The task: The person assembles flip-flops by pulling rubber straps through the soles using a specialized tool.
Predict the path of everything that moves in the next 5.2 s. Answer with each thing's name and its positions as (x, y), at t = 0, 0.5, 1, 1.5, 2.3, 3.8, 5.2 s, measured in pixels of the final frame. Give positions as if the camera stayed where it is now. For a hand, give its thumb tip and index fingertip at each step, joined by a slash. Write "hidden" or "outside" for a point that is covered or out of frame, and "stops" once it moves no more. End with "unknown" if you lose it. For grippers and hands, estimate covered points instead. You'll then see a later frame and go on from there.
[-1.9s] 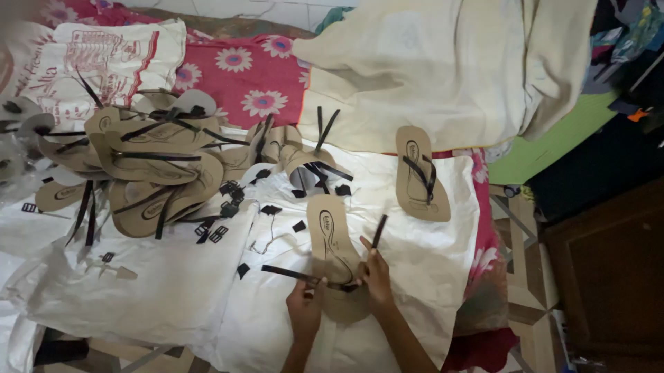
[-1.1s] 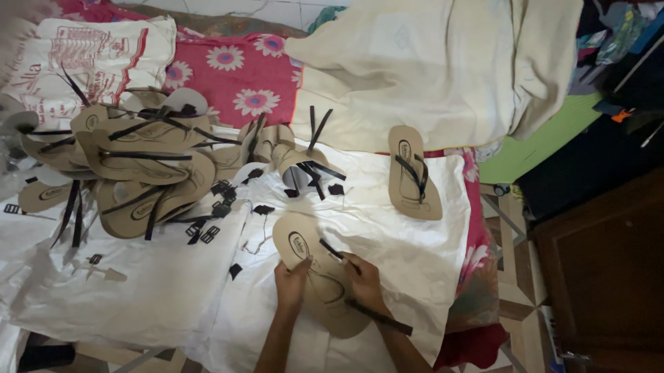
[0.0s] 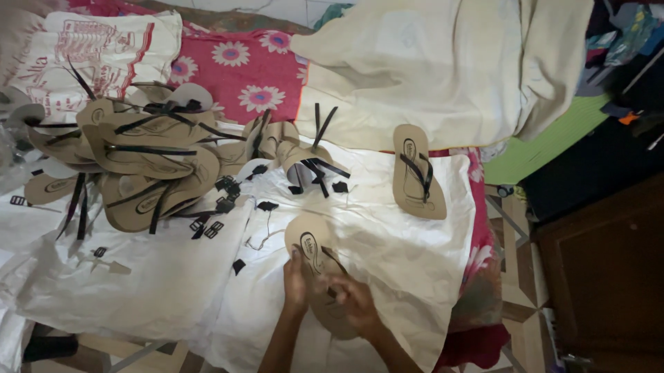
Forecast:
tan flip-flop with black straps: (324, 278) (325, 278) (329, 277) (323, 277) (320, 274) (422, 173) (422, 173)
tan flip-flop with black straps: (306, 164) (306, 164) (306, 164) (306, 164) (306, 164) (305, 161) (321, 258)
left hand: (295, 251)/(313, 255) (290, 251)/(311, 247) (295, 252)/(312, 248) (321, 268)/(312, 251) (301, 256)/(308, 249) (309, 264)/(303, 249) (301, 260)/(307, 257)
right hand: (347, 284)/(328, 277) (322, 284)/(323, 275) (311, 280)/(320, 269) (341, 266)/(352, 246) (328, 268)/(335, 254) (321, 168)/(318, 163) (369, 276)/(373, 265)

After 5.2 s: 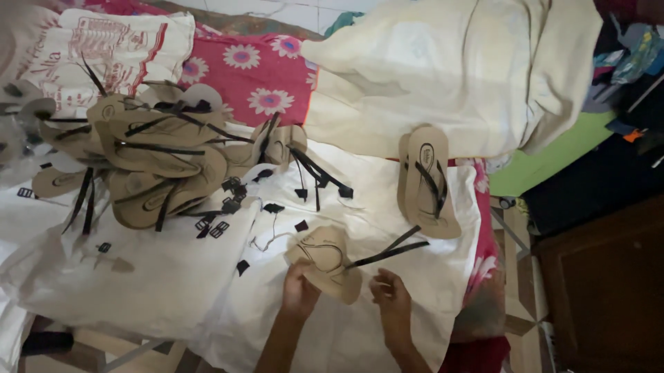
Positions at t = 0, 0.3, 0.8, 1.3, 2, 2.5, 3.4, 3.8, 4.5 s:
tan flip-flop with black straps: (328, 263) (330, 263) (336, 266) (341, 278) (336, 272) (335, 278) (337, 280) (340, 282) (342, 285)
left hand: (307, 265)/(313, 262) (309, 263)/(317, 257) (345, 282)/(345, 273) (330, 256)/(334, 251) (328, 257)/(325, 248) (329, 259)/(331, 253) (312, 247)/(331, 251) (312, 249)/(330, 251) (335, 264)/(338, 258)
right hand: (375, 282)/(378, 272) (367, 271)/(370, 266) (355, 283)/(359, 278) (360, 300)/(356, 298) (371, 285)/(366, 268) (355, 271)/(350, 257) (337, 287)/(337, 283) (336, 285)/(340, 282) (353, 282)/(352, 263)

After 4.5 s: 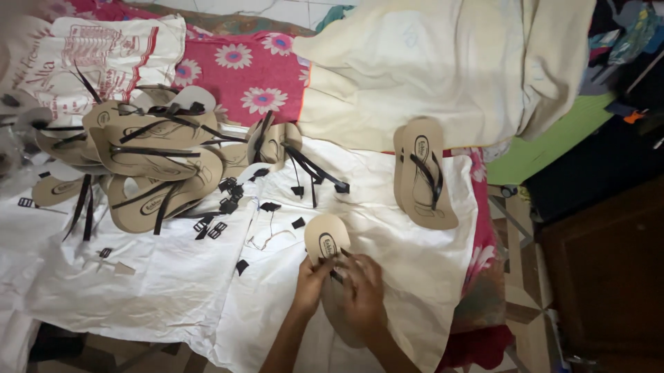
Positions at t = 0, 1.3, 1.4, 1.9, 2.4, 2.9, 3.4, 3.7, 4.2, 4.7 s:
tan flip-flop with black straps: (338, 280) (389, 183) (389, 185) (387, 190) stops
tan flip-flop with black straps: (281, 142) (281, 142) (281, 142) (281, 142) (280, 138) (260, 124) (272, 152) (301, 250) (307, 276) (306, 278)
left hand: (331, 259)/(334, 253) (312, 254)/(312, 240) (313, 253)/(313, 241) (302, 216)/(310, 215) (294, 144)/(294, 141) (247, 124)/(248, 108) (263, 169)/(272, 155) (308, 274)/(323, 253) (275, 303)/(282, 300) (336, 306)/(334, 298)
right hand: (348, 276)/(347, 258) (398, 185)/(405, 170) (400, 187)/(404, 172) (356, 245)/(361, 239) (358, 243)/(363, 236) (356, 241)/(362, 235) (350, 241)/(357, 225) (328, 273)/(325, 251) (335, 305)/(339, 295) (340, 303)/(339, 295)

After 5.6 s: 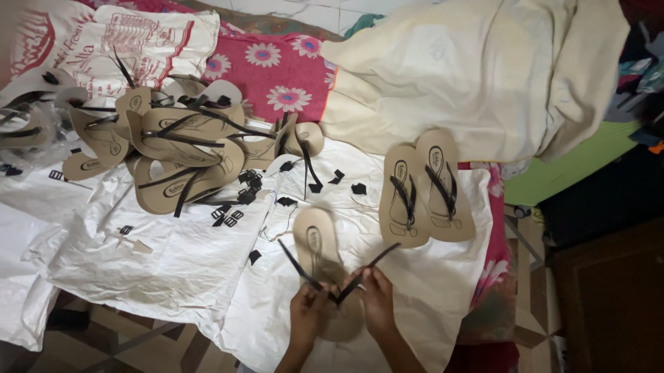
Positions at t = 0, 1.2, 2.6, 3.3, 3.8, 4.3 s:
tan flip-flop with black straps: (327, 274) (344, 266) (340, 283) (345, 275) (348, 277) (348, 281)
left hand: (327, 291)/(329, 288) (344, 247)/(349, 234) (334, 260)/(337, 251) (323, 250)/(323, 246) (321, 247)/(324, 250) (323, 253)/(324, 250)
right hand: (367, 268)/(357, 275) (360, 261)/(357, 246) (350, 260)/(354, 255) (333, 282)/(335, 276) (332, 298)/(338, 294) (329, 293)/(334, 290)

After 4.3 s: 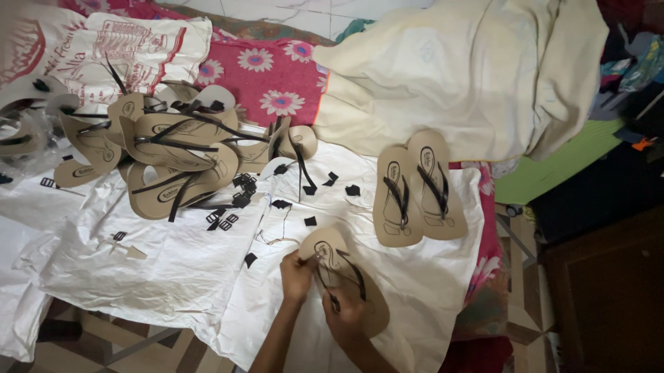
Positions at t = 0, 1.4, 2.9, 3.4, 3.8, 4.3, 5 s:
tan flip-flop with black straps: (343, 281) (345, 278) (400, 198) (408, 171) (404, 176) stops
tan flip-flop with black straps: (278, 148) (278, 148) (278, 148) (278, 148) (278, 148) (279, 149) (298, 194)
left hand: (318, 254)/(318, 251) (317, 261)/(317, 250) (296, 258)/(291, 244) (300, 259)/(298, 246) (286, 224)/(290, 222) (284, 188)/(276, 174) (298, 224)/(305, 224)
right hand: (325, 294)/(329, 290) (320, 276)/(324, 264) (407, 212)/(417, 194) (420, 178)/(427, 171) (365, 239)/(367, 233) (351, 254)/(358, 241) (358, 242)/(354, 242)

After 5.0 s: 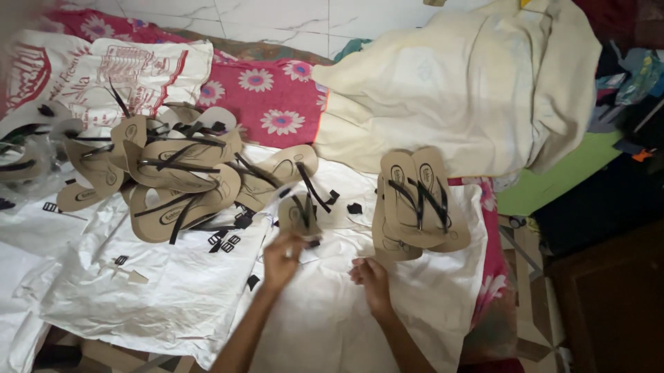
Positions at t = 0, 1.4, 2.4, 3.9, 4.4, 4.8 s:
tan flip-flop with black straps: (298, 217) (335, 286) (338, 293) (343, 230) stops
left hand: (298, 246)/(305, 246) (342, 313)/(341, 292) (331, 286)/(329, 272) (323, 203)/(331, 212) (330, 207)/(328, 224) (322, 210)/(327, 220)
right hand: (359, 262)/(354, 262) (343, 289)/(348, 273) (356, 288)/(354, 275) (338, 222)/(340, 222) (330, 229)/(335, 226) (332, 243)/(336, 238)

